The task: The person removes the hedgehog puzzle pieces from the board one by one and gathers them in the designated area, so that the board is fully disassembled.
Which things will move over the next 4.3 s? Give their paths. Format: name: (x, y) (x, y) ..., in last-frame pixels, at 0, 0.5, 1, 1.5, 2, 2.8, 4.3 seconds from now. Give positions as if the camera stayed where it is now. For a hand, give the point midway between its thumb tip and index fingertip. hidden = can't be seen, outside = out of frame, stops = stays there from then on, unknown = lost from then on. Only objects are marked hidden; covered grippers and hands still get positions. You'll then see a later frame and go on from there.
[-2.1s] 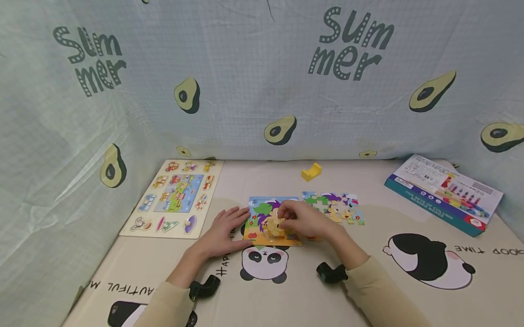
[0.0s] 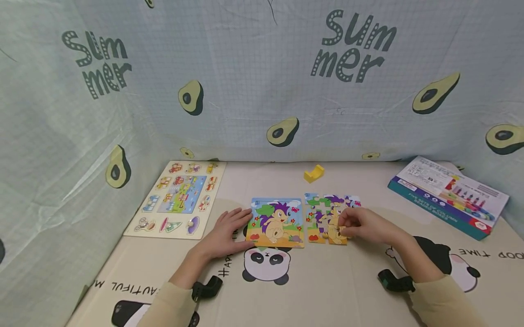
right hand: (337, 229) (337, 232) (337, 232) (337, 237) (338, 237) (338, 236) (296, 225)

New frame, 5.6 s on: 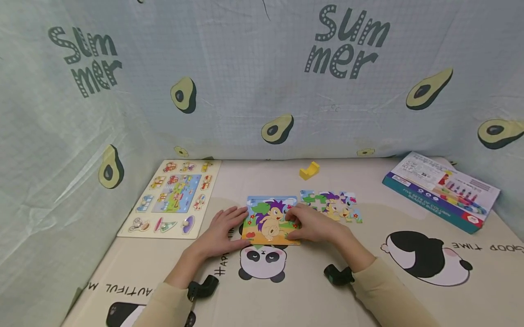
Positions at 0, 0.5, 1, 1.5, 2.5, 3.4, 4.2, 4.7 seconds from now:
green and orange corner puzzle piece: (289, 233) (287, 230) (286, 229) (287, 226) (318, 219) (350, 225) (358, 231) (358, 234)
right hand: (282, 229) (282, 225) (282, 223) (283, 220) (312, 212) (346, 218) (354, 225) (352, 231)

